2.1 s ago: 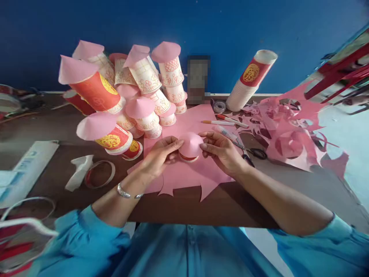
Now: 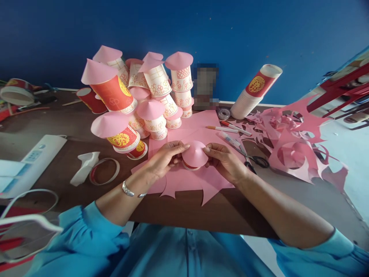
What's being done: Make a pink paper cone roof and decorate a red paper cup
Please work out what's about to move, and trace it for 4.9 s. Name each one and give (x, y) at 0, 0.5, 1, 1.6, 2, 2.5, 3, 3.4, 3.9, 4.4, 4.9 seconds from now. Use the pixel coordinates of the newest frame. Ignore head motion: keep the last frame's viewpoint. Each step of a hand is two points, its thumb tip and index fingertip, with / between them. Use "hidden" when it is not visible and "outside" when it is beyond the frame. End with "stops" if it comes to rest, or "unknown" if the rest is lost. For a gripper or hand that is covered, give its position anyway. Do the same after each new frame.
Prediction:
pink paper cone roof: (195, 154) (194, 155) (194, 157) (193, 161) stops
left hand: (192, 146)/(179, 153) (194, 140)/(184, 149) (188, 141)/(178, 152) (192, 158)/(176, 159) (193, 158)/(177, 159) (205, 177)/(205, 135) (213, 167)/(215, 162) (214, 164)/(217, 162) (212, 165)/(216, 158) (190, 161)/(193, 145) (180, 149)/(181, 140)
right hand: (202, 148)/(208, 156) (201, 144)/(209, 155) (203, 141)/(208, 154) (190, 142)/(193, 145) (191, 145)/(193, 146) (223, 146)/(220, 133) (235, 144)/(229, 136) (228, 144)/(225, 137) (223, 146)/(220, 137) (215, 105)/(206, 91) (213, 115)/(209, 111)

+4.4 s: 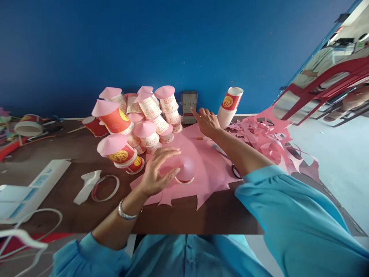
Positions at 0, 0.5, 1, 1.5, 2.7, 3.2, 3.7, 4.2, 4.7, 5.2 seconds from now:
pink paper cone roof: (186, 167) (186, 167) (186, 167) (181, 167) (187, 160) (190, 159) (187, 160) (182, 161) (183, 162) (185, 163)
left hand: (180, 167)/(181, 154) (171, 158)/(172, 151) (181, 185)/(180, 146) (187, 176)/(189, 156) (200, 174)/(197, 139) (198, 164)/(201, 141) (198, 168)/(195, 139) (194, 170)/(190, 144) (193, 166)/(191, 147) (195, 160)/(195, 143)
right hand: (200, 119)/(191, 109) (200, 128)/(196, 125) (199, 150)/(196, 135) (171, 171)/(172, 142) (201, 159)/(195, 146) (201, 157)/(197, 142) (199, 163)/(190, 146) (192, 167)/(182, 152) (196, 165)/(183, 151) (200, 160)/(192, 142)

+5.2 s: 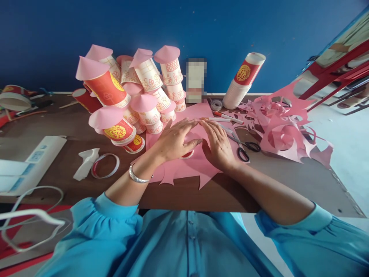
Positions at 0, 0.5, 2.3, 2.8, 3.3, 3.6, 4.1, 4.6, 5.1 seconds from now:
right hand: (205, 141)/(197, 120) (205, 139)/(199, 120) (185, 165)/(174, 149) (186, 164)/(179, 143) (187, 164)/(180, 143) (183, 166)/(172, 149) (188, 163)/(182, 139) (183, 165)/(176, 147) (193, 153)/(199, 118)

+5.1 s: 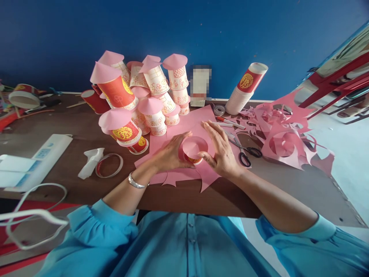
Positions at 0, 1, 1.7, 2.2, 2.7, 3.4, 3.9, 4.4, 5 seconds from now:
pink paper cone roof: (194, 146) (194, 150) (201, 148) (203, 148) (201, 149) (196, 150) (195, 150) (196, 148) (194, 145)
red paper cup with gold emblem: (192, 159) (190, 161) hidden hidden (200, 162) (200, 162) (198, 162) (196, 160) (193, 157)
left hand: (196, 168)/(192, 133) (197, 165)/(194, 143) (214, 167)/(217, 127) (217, 160)/(220, 134) (214, 152)/(218, 145) (199, 151)/(195, 127) (197, 160)/(193, 130) (200, 164)/(193, 129) (198, 158)/(189, 131)
right hand: (197, 156)/(205, 123) (189, 153)/(203, 119) (215, 129)/(220, 112) (223, 125)/(228, 109) (219, 128)/(225, 111) (204, 138)/(206, 121) (205, 139)/(206, 123) (204, 146)/(204, 125) (207, 139)/(210, 121)

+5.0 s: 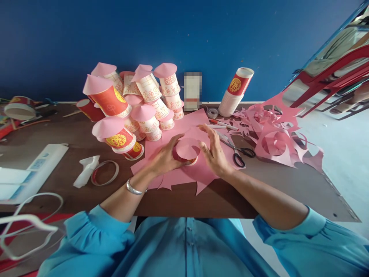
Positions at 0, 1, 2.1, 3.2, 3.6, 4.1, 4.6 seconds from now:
pink paper cone roof: (188, 148) (187, 140) (187, 142) (187, 138) (173, 126) (6, 103) (81, 111)
red paper cup with gold emblem: (186, 160) (185, 153) (186, 154) (186, 150) (171, 147) (39, 116) (89, 123)
left hand: (193, 161)/(183, 135) (191, 155)/(182, 136) (192, 156)/(185, 140) (189, 154)/(183, 140) (178, 148)/(168, 127) (60, 121)/(45, 112) (102, 128)/(91, 122)
right hand: (200, 142)/(201, 124) (187, 156)/(188, 141) (187, 157)/(189, 142) (187, 154)/(190, 139) (192, 152)/(191, 136) (192, 153)/(188, 141) (193, 153)/(187, 143)

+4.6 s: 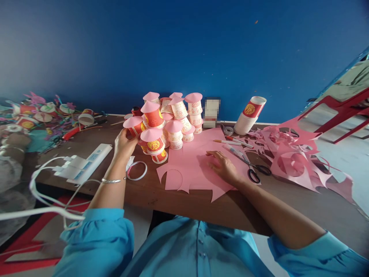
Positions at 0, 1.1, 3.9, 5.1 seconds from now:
pink paper cone roof: (133, 122) (118, 105) (115, 116) (148, 80)
red paper cup with gold emblem: (137, 130) (128, 115) (127, 124) (156, 93)
white patterned paper cup with pink roof: (166, 105) (166, 105) hidden (195, 82)
left hand: (143, 134)/(136, 129) (134, 116)/(123, 113) (131, 127)/(119, 119) (157, 97)/(152, 87)

